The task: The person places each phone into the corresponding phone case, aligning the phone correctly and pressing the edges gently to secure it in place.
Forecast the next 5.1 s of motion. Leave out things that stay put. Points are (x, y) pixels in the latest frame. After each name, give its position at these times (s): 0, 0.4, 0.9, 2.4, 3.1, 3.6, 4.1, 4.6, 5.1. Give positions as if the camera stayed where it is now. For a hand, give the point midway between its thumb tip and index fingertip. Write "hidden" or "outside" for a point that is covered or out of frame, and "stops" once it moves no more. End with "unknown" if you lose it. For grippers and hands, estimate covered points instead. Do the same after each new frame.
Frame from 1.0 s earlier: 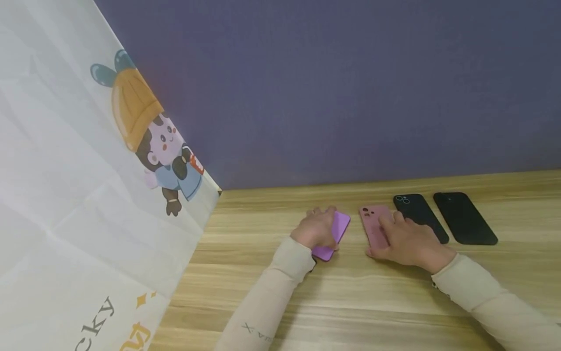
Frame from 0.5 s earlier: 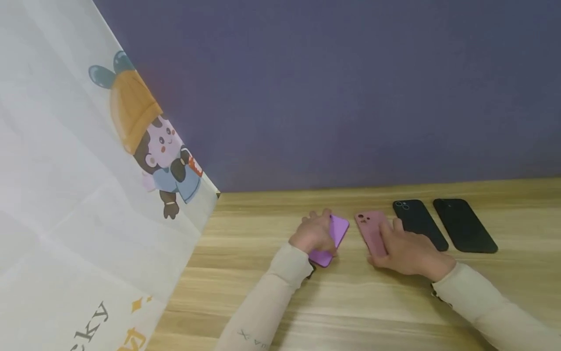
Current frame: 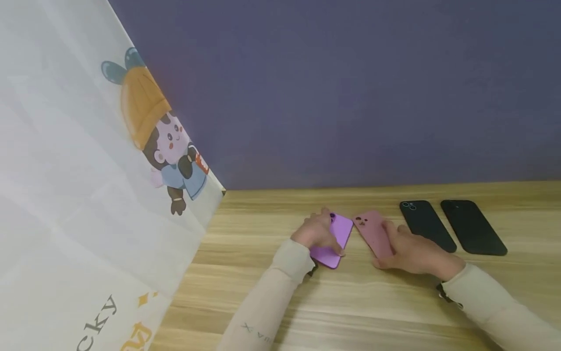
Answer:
purple phone: (333, 240) (334, 240) (333, 239) (339, 220) (341, 219) (342, 220) stops
pink phone case: (376, 236) (381, 243) (386, 243) (392, 232) (393, 227) (395, 222) (394, 218) stops
left hand: (339, 231) (341, 239) (336, 238) (338, 215) (342, 215) stops
right hand: (382, 242) (387, 242) (395, 243) (403, 226) (405, 221) (406, 217) stops

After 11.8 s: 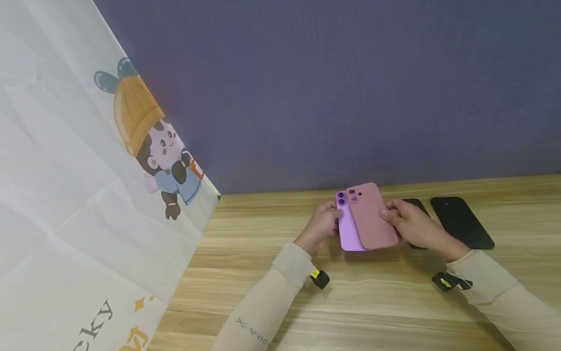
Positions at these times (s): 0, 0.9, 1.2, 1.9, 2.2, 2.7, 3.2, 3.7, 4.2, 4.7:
right hand: (385, 212) (384, 210) (384, 213) (381, 220) stops

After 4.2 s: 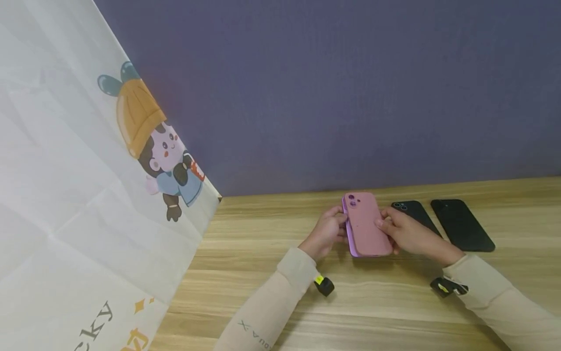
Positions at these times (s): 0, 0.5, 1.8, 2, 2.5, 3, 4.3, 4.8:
pink phone case: (368, 223) (368, 223) (365, 221) (364, 220) (361, 215) (360, 215) (363, 219) (375, 227)
left hand: (354, 216) (354, 209) (361, 216) (359, 215) (358, 210) (356, 210) (358, 212) (369, 217)
right hand: (379, 222) (379, 220) (377, 220) (373, 225) (372, 228) (370, 229) (375, 227) (388, 208)

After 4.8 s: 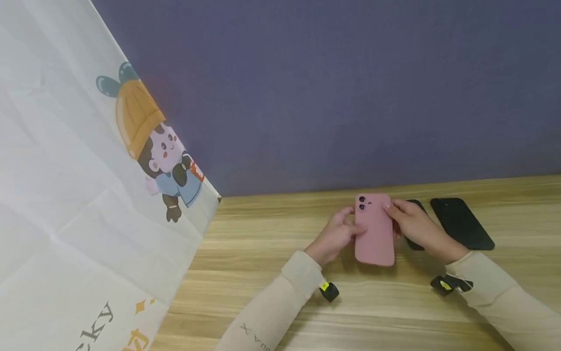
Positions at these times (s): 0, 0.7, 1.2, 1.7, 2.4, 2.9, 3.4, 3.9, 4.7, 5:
pink phone case: (374, 229) (377, 231) (378, 231) (379, 231) (379, 233) (380, 229) (387, 216) (378, 209) (382, 216) (385, 218)
left hand: (369, 219) (373, 223) (374, 224) (375, 224) (376, 225) (377, 226) (374, 237) (361, 220) (364, 225) (368, 232)
right hand: (387, 210) (393, 208) (392, 204) (393, 202) (397, 207) (403, 206) (415, 199) (409, 193) stops

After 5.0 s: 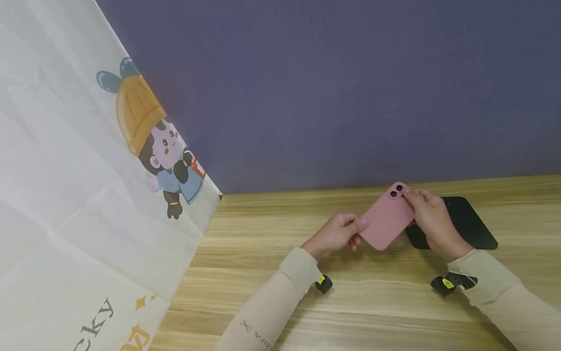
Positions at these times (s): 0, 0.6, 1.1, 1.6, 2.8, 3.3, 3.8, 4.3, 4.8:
pink phone case: (387, 216) (392, 222) (390, 229) (385, 234) (384, 231) (384, 232) (383, 235) (384, 234) (377, 221)
left hand: (370, 230) (379, 244) (382, 250) (378, 233) (376, 207) (375, 207) (375, 210) (375, 210) (363, 200)
right hand: (410, 195) (407, 198) (400, 201) (393, 204) (382, 203) stops

